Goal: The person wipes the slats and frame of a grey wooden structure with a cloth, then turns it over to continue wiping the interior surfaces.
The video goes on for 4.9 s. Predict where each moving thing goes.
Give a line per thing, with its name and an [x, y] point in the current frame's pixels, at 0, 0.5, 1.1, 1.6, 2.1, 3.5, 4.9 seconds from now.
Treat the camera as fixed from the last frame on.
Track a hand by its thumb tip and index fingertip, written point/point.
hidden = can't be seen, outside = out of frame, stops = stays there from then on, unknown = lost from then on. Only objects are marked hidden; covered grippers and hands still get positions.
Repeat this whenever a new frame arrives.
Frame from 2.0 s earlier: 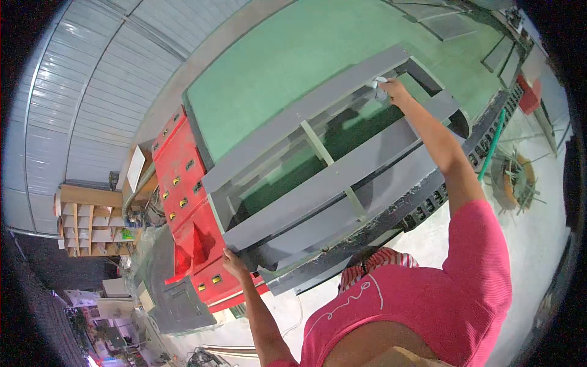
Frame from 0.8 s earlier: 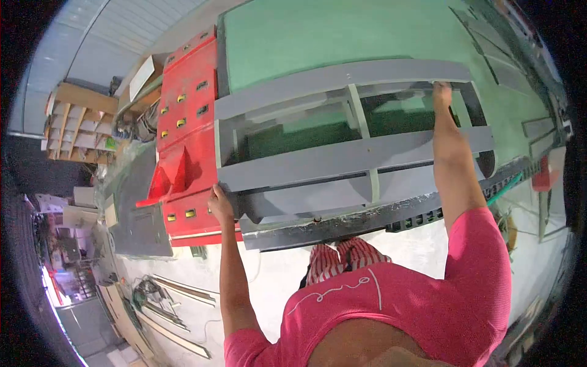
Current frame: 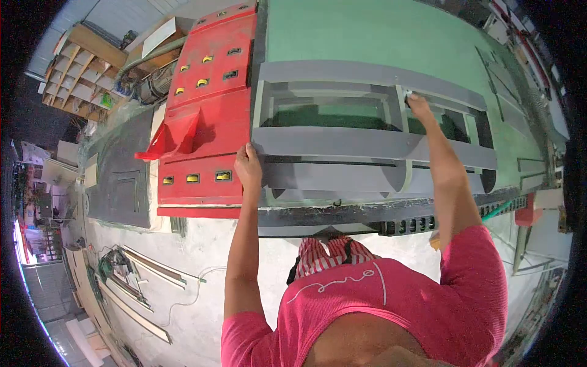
light blue cloth: [408, 96] [390, 118] [318, 173] [325, 145] [276, 87] [275, 90] [386, 92]
left hand: [249, 144]/[250, 148] [274, 146]/[264, 134] [310, 180]/[310, 170] [312, 152]/[315, 142] [273, 86]/[273, 85] [271, 93]/[271, 89] [383, 93]/[384, 78]
right hand: [409, 97]/[410, 101] [401, 130]/[400, 125] [409, 140]/[411, 132] [415, 139]/[417, 131] stops

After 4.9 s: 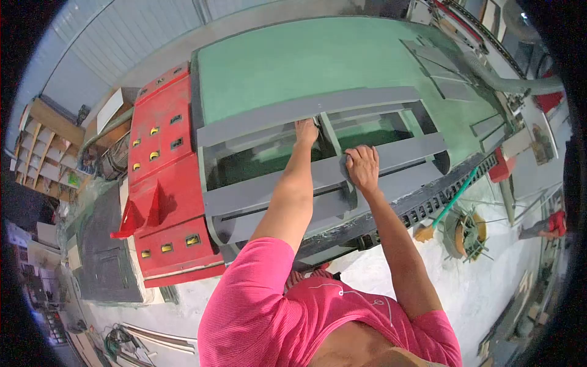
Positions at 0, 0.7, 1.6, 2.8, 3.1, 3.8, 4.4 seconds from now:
light blue cloth: [315, 122] [320, 130] [317, 203] [343, 288] [372, 254] [409, 179] [428, 179]
left hand: [312, 124]/[309, 109] [325, 140]/[322, 135] [316, 207]/[316, 200] [346, 291]/[343, 284] [366, 260]/[367, 251] [365, 211]/[349, 202] [367, 188]/[355, 191]
right hand: [350, 157]/[349, 152] [349, 158]/[349, 152] [348, 158]/[347, 152] [377, 270]/[367, 253] [382, 252]/[369, 259] [406, 188]/[404, 180] [430, 190]/[426, 184]

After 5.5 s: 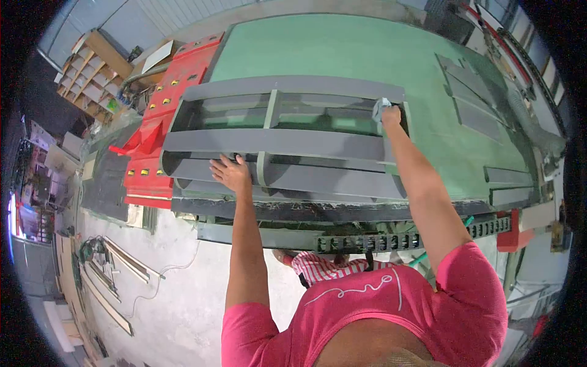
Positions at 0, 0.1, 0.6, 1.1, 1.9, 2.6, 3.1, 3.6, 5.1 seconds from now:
light blue cloth: [381, 109] [379, 109] [372, 105] [304, 101] [282, 113] [295, 171] [280, 160] [267, 172] [421, 149]
right hand: [380, 122]/[384, 115] [378, 107]/[390, 104] [363, 111]/[372, 101] [305, 105]/[308, 93] [279, 119]/[284, 117] [306, 188]/[294, 176] [278, 170]/[275, 153] [280, 197]/[268, 189] [420, 154]/[423, 142]

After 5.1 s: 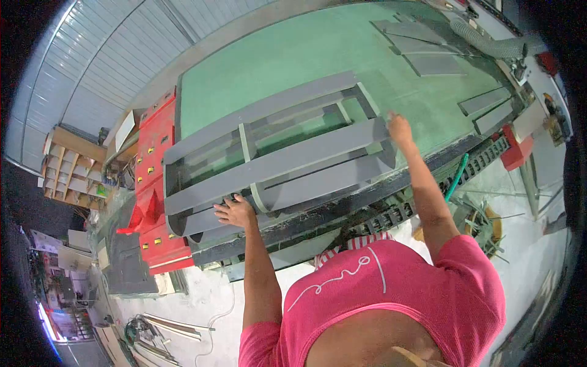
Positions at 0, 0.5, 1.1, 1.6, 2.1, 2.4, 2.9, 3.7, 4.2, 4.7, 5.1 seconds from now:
light blue cloth: [390, 118] [365, 68] [369, 98] [349, 75] [255, 104] [231, 129] [226, 189] [240, 168] [225, 168] [217, 160] [242, 177]
left hand: [235, 196]/[223, 199] [236, 195]/[225, 198] [235, 194]/[225, 197] [235, 196]/[226, 198] [230, 197]/[218, 199] [229, 198]/[219, 198] [232, 198]/[212, 188] [233, 166]/[233, 158] [208, 165]/[209, 157] [188, 160]/[191, 152] [221, 180]/[216, 180]
right hand: [391, 124]/[388, 111] [368, 68]/[362, 60] [378, 104]/[372, 90] [353, 71]/[348, 63] [253, 113]/[245, 107] [240, 140]/[230, 137] [233, 185]/[222, 180] [247, 174]/[243, 159] [235, 149]/[230, 146] [238, 149]/[232, 143] [265, 172]/[258, 165]

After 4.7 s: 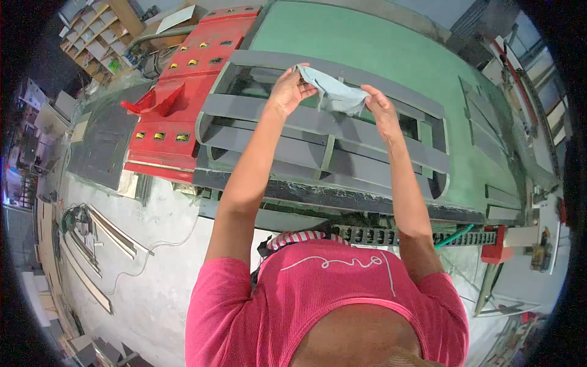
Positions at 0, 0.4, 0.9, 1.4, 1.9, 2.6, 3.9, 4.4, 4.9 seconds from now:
light blue cloth: [334, 93] [333, 124] [340, 99] [327, 131] [323, 128] [353, 128] [350, 65] [277, 49] [232, 62]
left hand: [303, 71]/[306, 66] [308, 112]/[302, 109] [314, 87]/[312, 92] [307, 141]/[303, 138] [311, 134]/[307, 138] [346, 151]/[352, 137] [347, 69]/[349, 64] [276, 52]/[278, 49] [227, 66]/[228, 65]
right hand: [367, 99]/[361, 90] [360, 134]/[355, 124] [374, 101]/[372, 96] [360, 147]/[357, 145] [339, 137]/[335, 120] [385, 130]/[385, 119] [370, 116]/[373, 121] [369, 117]/[369, 119] [367, 118]/[367, 120]

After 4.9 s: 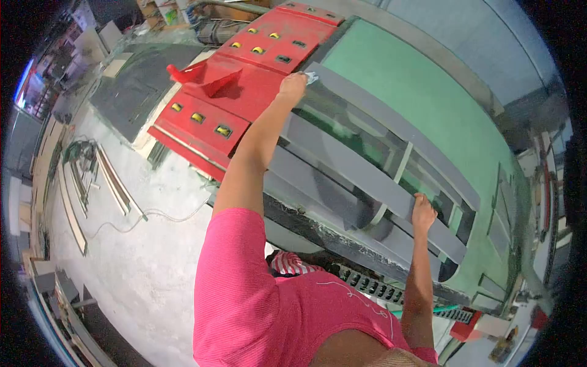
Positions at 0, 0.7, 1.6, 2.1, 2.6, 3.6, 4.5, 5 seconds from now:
light blue cloth: [310, 78] [267, 127] [324, 138] [394, 182] [319, 172] [352, 194] [377, 252] [386, 220]
left hand: [303, 80]/[305, 78] [256, 132]/[262, 125] [318, 138]/[321, 133] [389, 182]/[394, 177] [313, 175]/[316, 170] [345, 200]/[346, 194] [378, 255]/[375, 250] [361, 223]/[359, 212]
right hand: [419, 196]/[417, 196] [420, 196]/[418, 197] [420, 196]/[421, 197] [423, 195]/[421, 200] [421, 195]/[420, 198] [422, 196]/[422, 199] [377, 258]/[383, 247] [390, 222]/[395, 217]

